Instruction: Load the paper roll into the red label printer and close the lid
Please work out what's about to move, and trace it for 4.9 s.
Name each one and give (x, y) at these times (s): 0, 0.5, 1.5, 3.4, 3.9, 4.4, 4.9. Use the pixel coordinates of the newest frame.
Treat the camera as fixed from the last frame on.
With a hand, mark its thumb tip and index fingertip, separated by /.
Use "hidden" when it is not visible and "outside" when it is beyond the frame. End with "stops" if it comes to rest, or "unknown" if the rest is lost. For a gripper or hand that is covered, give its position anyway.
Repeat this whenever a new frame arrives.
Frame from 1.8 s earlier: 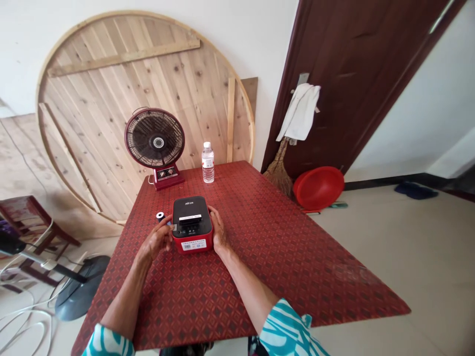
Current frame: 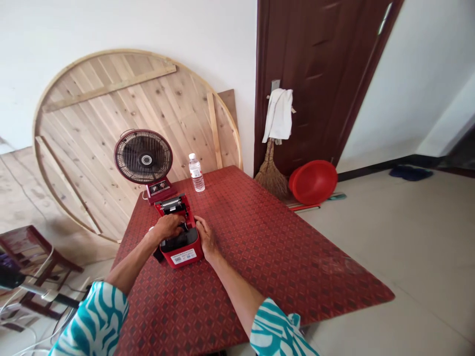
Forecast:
black paper roll with long loose tail: (178, 226) (179, 223) (150, 252) stops
left hand: (180, 230)/(186, 226) (184, 225)/(187, 222) (157, 236)/(156, 231) unknown
right hand: (197, 221)/(193, 217) (197, 222)/(193, 217) (197, 223)/(194, 219) (198, 223)/(194, 219) (187, 223)/(178, 220) (206, 214)/(197, 208) (197, 224)/(189, 218)

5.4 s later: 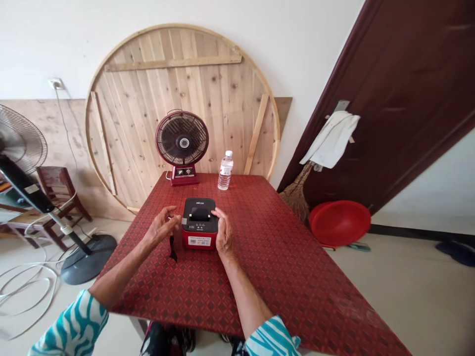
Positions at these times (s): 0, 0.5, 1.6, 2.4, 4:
black paper roll with long loose tail: (169, 225) (169, 225) (169, 225) hidden (175, 209)
left hand: (182, 216)/(179, 208) (187, 220)/(184, 214) (185, 215)/(187, 213) (198, 217)/(206, 215) (178, 215)/(177, 205)
right hand: (223, 220)/(215, 210) (219, 221)/(214, 210) (230, 221)/(225, 214) (225, 218)/(220, 213) (225, 218)/(218, 213)

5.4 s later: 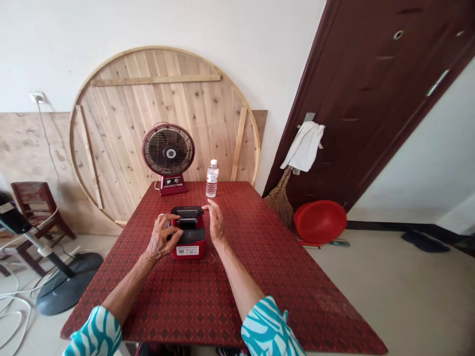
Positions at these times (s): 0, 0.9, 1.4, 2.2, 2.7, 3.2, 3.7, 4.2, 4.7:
black paper roll with long loose tail: hidden hidden hidden hidden hidden (187, 226) (187, 226) (186, 223) (170, 208)
left hand: (180, 231)/(181, 233) (169, 231)/(176, 228) (170, 228)/(173, 223) (173, 230)/(175, 223) (173, 231)/(175, 223) (173, 231)/(175, 224) (187, 220)/(190, 222) (186, 227)/(192, 225) (171, 210)/(173, 201)
right hand: (211, 207)/(203, 207) (211, 228)/(206, 218) unknown

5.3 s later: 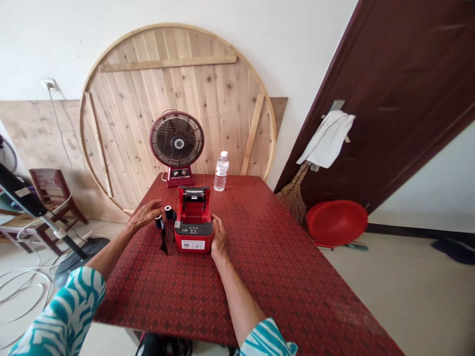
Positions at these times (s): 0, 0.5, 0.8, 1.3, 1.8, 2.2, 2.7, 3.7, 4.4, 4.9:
black paper roll with white core: (169, 213) (167, 205) (185, 206) (193, 212) (194, 219) stops
left hand: (164, 212)/(164, 207) (168, 201)/(166, 198) (187, 207)/(187, 199) (194, 220)/(197, 219) (189, 215)/(193, 220) (185, 223)/(191, 223) (173, 217)/(182, 215) (178, 220)/(177, 212) (179, 223)/(173, 220) (178, 224)/(171, 225)
right hand: (214, 220)/(210, 216) (214, 220)/(209, 215) (213, 219)/(209, 214) (213, 219)/(209, 213) (216, 216)/(211, 211) (216, 188)/(211, 184) (218, 213)/(207, 208) (218, 218)/(211, 212) stops

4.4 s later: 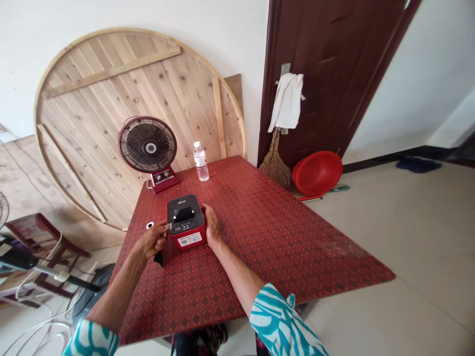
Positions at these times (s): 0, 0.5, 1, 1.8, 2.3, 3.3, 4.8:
black paper roll with white core: (182, 218) (182, 218) (182, 218) (182, 218) (182, 218) (182, 218) (165, 215)
right hand: (207, 209)/(200, 205) (207, 209)/(200, 206) (207, 211)/(201, 208) (208, 214)/(204, 210) (206, 214)/(202, 211) (213, 214)/(208, 212) (214, 214)/(209, 212)

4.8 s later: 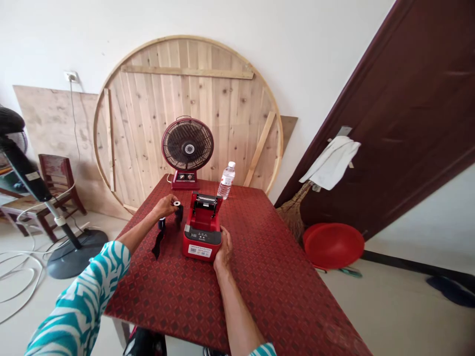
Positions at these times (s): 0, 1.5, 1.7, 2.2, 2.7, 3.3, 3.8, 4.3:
black paper roll with long loose tail: (162, 223) (201, 219) (199, 219) (203, 224) (203, 224) hidden hidden hidden
left hand: (175, 209)/(177, 204) (200, 224)/(207, 219) (199, 227)/(205, 225) (198, 218)/(203, 222) (195, 230)/(201, 230) (188, 228)/(192, 218) (187, 227)/(192, 223) (187, 224)/(188, 216)
right hand: (224, 232)/(219, 228) (222, 231)/(217, 225) (221, 231)/(216, 225) (222, 232)/(217, 226) (228, 210)/(225, 206) (230, 222)/(218, 218) (228, 230)/(218, 221) (226, 231)/(222, 223)

